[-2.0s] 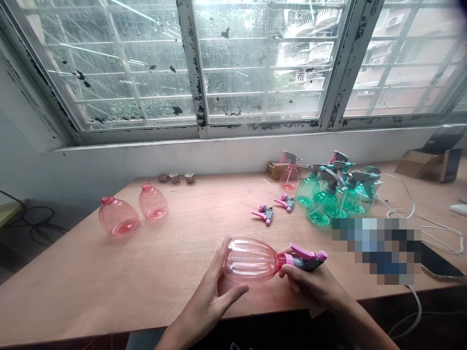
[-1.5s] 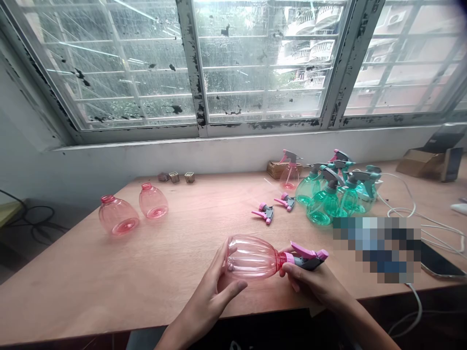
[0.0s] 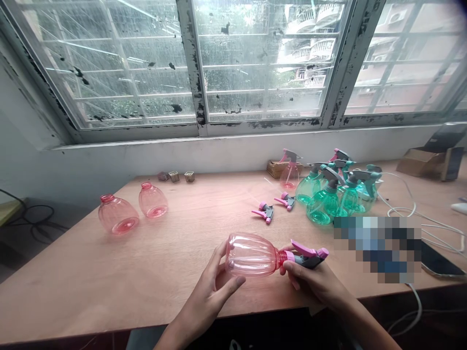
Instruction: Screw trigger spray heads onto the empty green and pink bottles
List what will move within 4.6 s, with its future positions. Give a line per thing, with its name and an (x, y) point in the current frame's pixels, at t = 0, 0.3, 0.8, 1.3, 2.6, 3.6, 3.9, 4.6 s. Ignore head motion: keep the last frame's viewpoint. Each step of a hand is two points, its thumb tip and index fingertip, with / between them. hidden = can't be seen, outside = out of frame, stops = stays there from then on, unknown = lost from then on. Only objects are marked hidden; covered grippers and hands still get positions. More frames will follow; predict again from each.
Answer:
left hand: (242, 272)/(232, 236) (238, 267)/(232, 236) (238, 269)/(232, 235) (238, 270)/(232, 237) (243, 275)/(231, 236) (242, 275)/(231, 236) (245, 278)/(233, 237) (242, 282)/(229, 237)

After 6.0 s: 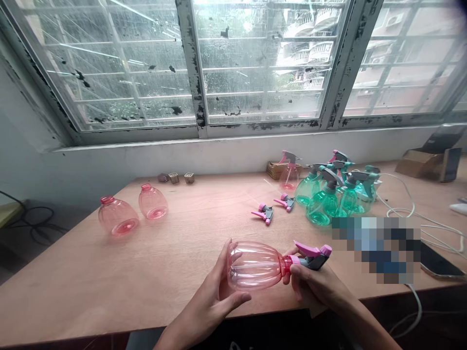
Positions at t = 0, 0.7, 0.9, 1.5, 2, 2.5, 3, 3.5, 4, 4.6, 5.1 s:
left hand: (247, 292)/(230, 240) (245, 287)/(229, 238) (244, 284)/(230, 241) (245, 288)/(230, 240) (239, 275)/(229, 238) (239, 279)/(233, 242) (243, 287)/(227, 240) (241, 279)/(233, 239) (242, 280)/(234, 239) (235, 270)/(228, 240) (246, 288)/(235, 242)
right hand: (289, 264)/(287, 262) (285, 256)/(286, 265) (284, 261)/(284, 271) (288, 259)/(283, 263) (284, 264)/(280, 272) (284, 267)/(281, 273) (287, 259)/(286, 274) (287, 256)/(286, 269) (288, 257)/(288, 270) (280, 266)/(281, 264) (289, 253)/(286, 260)

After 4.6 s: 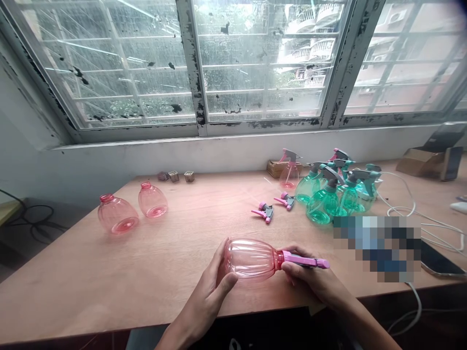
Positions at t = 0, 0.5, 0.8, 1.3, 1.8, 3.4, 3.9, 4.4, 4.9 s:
pink translucent bottle: (251, 260) (258, 260) (257, 260) (258, 265) (256, 270) (266, 279) (307, 238) (288, 193) (283, 197)
pink and grey trigger spray head: (305, 261) (309, 250) (312, 254) (309, 250) (306, 253) (323, 262) (321, 198) (273, 175) (273, 170)
left hand: (235, 268)/(228, 238) (246, 287)/(235, 240) (249, 291)/(227, 237) (248, 291)/(230, 238) (249, 291)/(236, 242) (258, 326)/(245, 255) (258, 316)/(253, 256) (259, 317)/(266, 279) (259, 317)/(266, 284)
right hand: (280, 264)/(281, 262) (289, 251)/(286, 258) (288, 256)/(282, 255) (291, 252)/(280, 249) (287, 256)/(283, 265) (296, 252)/(294, 253) (314, 217)/(322, 215) (271, 179)/(275, 175) (268, 176)/(277, 175)

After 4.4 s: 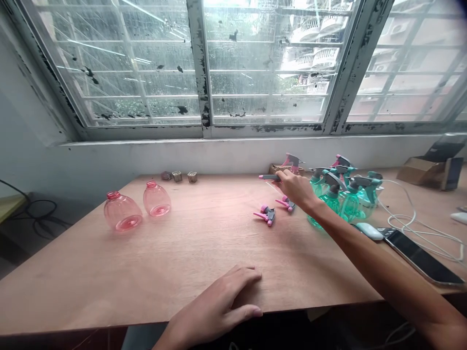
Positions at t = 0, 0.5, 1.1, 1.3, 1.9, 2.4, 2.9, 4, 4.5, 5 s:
pink and grey trigger spray head: (276, 178) (276, 173) (290, 175) stops
pink translucent bottle: (123, 212) (123, 212) (123, 212) (123, 212) (126, 212) (193, 261) (217, 251) (244, 268) (253, 267) (255, 265)
pink and grey trigger spray head: (287, 205) (287, 205) (287, 205) (287, 205) (300, 236) (297, 253) (315, 251) (294, 270) (300, 268) (300, 269)
left hand: (262, 316)/(268, 279) (262, 317)/(269, 285) (262, 316)/(270, 289) (256, 308)/(266, 288) (140, 188)/(127, 195) (197, 249)/(193, 237) (231, 269)/(209, 233) (242, 274)/(227, 239) (245, 291)/(222, 239) (248, 289)/(229, 237)
right hand: (275, 182)/(278, 178) (271, 179)/(280, 178) (289, 184)/(291, 168) (290, 192)/(298, 168) (308, 250)/(306, 240) (289, 255)/(287, 238) (308, 239)/(305, 232) (282, 273)/(279, 265) (286, 270)/(284, 261) (284, 270)/(286, 260)

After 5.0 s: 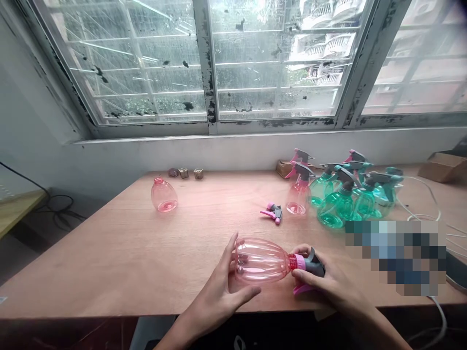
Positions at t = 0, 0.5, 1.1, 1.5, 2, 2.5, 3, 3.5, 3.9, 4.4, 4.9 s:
left hand: (254, 286)/(234, 233) (256, 292)/(237, 234) (254, 297)/(234, 236) (252, 288)/(238, 235) (252, 290)/(236, 236) (255, 292)/(239, 238) (254, 293)/(235, 239) (253, 299)/(233, 239) (250, 294)/(236, 237) (248, 290)/(236, 237) (253, 292)/(237, 237)

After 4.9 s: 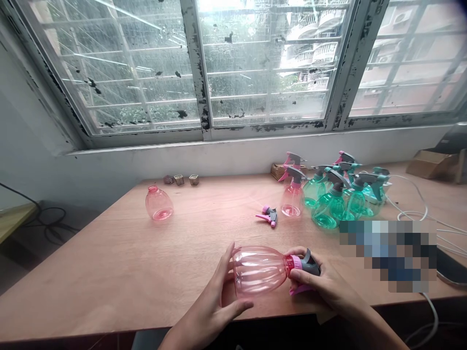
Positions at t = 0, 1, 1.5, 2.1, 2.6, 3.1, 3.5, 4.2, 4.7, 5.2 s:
left hand: (249, 300)/(233, 244) (250, 312)/(232, 246) (250, 311)/(232, 244) (251, 317)/(230, 245) (246, 305)/(231, 245) (248, 307)/(234, 246) unknown

